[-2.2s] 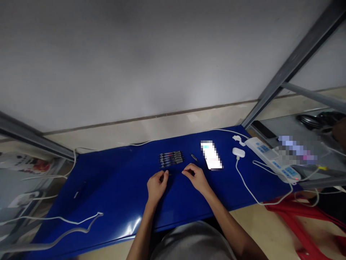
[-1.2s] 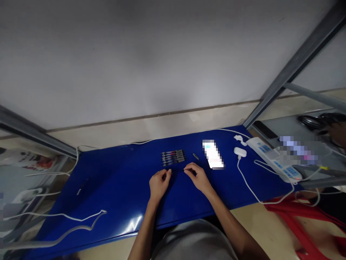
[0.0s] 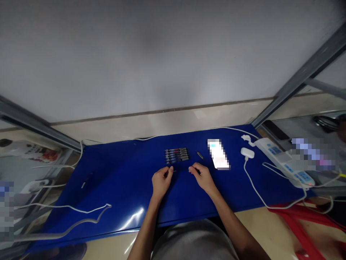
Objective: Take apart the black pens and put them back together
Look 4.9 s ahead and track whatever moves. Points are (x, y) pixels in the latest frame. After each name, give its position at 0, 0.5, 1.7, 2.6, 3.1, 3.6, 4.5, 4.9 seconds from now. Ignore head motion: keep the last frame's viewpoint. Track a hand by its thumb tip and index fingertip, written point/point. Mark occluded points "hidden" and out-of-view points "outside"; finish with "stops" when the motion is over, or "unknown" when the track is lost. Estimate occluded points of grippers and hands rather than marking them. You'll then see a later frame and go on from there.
black pen: (172, 170) hidden (175, 170) (180, 172) stops
black pen grip section: (200, 155) (200, 155) (191, 168) (185, 171) stops
left hand: (172, 168)/(168, 178) (179, 173)/(176, 176) (174, 169)/(172, 175) (182, 177)/(182, 173) (177, 173)/(175, 176) (179, 174)/(179, 172) stops
right hand: (190, 167)/(190, 173) (185, 174)/(183, 175) (196, 164)/(193, 165) (187, 173)/(184, 168) (200, 168)/(194, 171) (232, 165)/(224, 160) (238, 168)/(228, 160) (196, 174)/(193, 167)

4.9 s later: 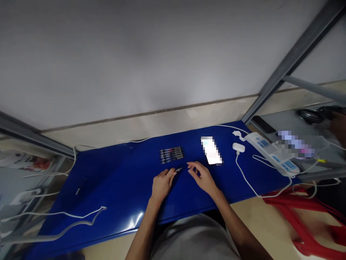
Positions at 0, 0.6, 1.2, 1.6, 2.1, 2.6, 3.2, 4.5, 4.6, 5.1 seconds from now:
black pen: (176, 171) (178, 173) (178, 174) (178, 173) (174, 170) (190, 173) (191, 172) (188, 173) stops
left hand: (175, 173)/(175, 171) (178, 176)/(174, 177) (180, 177)/(176, 175) (179, 177)/(176, 175) (174, 171)/(173, 171) (185, 178)/(186, 179) (178, 171)/(184, 174) (164, 167)/(171, 163) (162, 168)/(166, 163) (163, 167)/(166, 167)
right hand: (191, 171)/(187, 165) (182, 172)/(180, 173) (182, 171)/(181, 175) (182, 171)/(181, 175) (184, 171)/(180, 165) (199, 161)/(194, 169) (201, 160)/(199, 170) stops

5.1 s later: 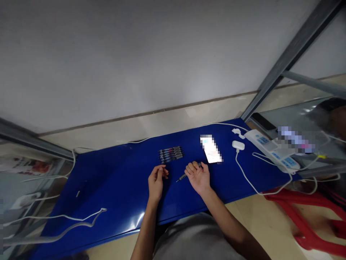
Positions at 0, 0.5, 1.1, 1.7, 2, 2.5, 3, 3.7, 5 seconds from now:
black pen: (188, 173) (187, 173) (187, 172) (187, 173) (187, 173) (181, 169) (164, 171) (142, 167) (143, 165)
left hand: (162, 167)/(165, 166) (163, 167)/(166, 166) (162, 167)/(166, 166) (164, 169)/(168, 168) (178, 178)/(178, 175) (171, 175)/(171, 174) (165, 169)/(168, 167) (145, 166)/(144, 167) (146, 165)/(143, 165)
right hand: (200, 161)/(200, 170) (200, 162)/(200, 169) (200, 161)/(199, 170) (200, 161)/(200, 169) (200, 160)/(199, 170) (195, 159)/(189, 163) (174, 178)/(174, 185) (206, 159)/(218, 151) (204, 148)/(214, 140)

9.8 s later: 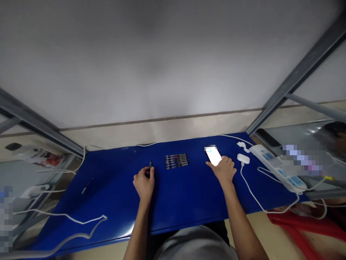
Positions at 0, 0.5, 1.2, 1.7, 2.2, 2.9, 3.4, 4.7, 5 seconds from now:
black pen: (177, 166) (177, 166) (177, 166) (177, 166) (177, 166) (177, 166) (177, 166) (178, 173) (178, 173)
left hand: (152, 168)/(149, 168) (152, 168)/(149, 168) (151, 168)/(149, 168) (150, 169)/(149, 169) (150, 169)/(149, 169) (150, 169)/(149, 168) (150, 167)/(148, 166) (176, 174)/(177, 174) (176, 172)/(175, 175)
right hand: (209, 161)/(223, 158) (209, 159)/(221, 158) (209, 159)/(224, 156) (209, 159)/(222, 155) (209, 159)/(221, 155) (210, 158)/(223, 151) (192, 161)/(191, 157) (183, 174)/(180, 174) (182, 174)/(181, 174)

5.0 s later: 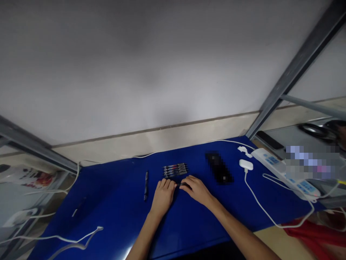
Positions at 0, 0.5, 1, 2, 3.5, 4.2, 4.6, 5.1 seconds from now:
black pen: (177, 185) (178, 183) (176, 184) (176, 182) (172, 177) (173, 177) stops
black pen grip section: hidden (185, 180) (182, 181) (184, 180) (194, 163) (189, 167) stops
left hand: (175, 184)/(174, 187) (177, 183)/(176, 184) (177, 185)/(177, 180) (176, 185)/(177, 180) (171, 180)/(171, 179) (171, 180)/(172, 179) (171, 180)/(172, 179) (173, 182)/(174, 180)
right hand: (181, 186)/(180, 185) (181, 182)/(181, 182) (181, 183)/(178, 179) (181, 183)/(178, 174) (197, 164)/(194, 162) (197, 167)/(196, 170) (193, 169)/(192, 169) (189, 174)/(188, 174)

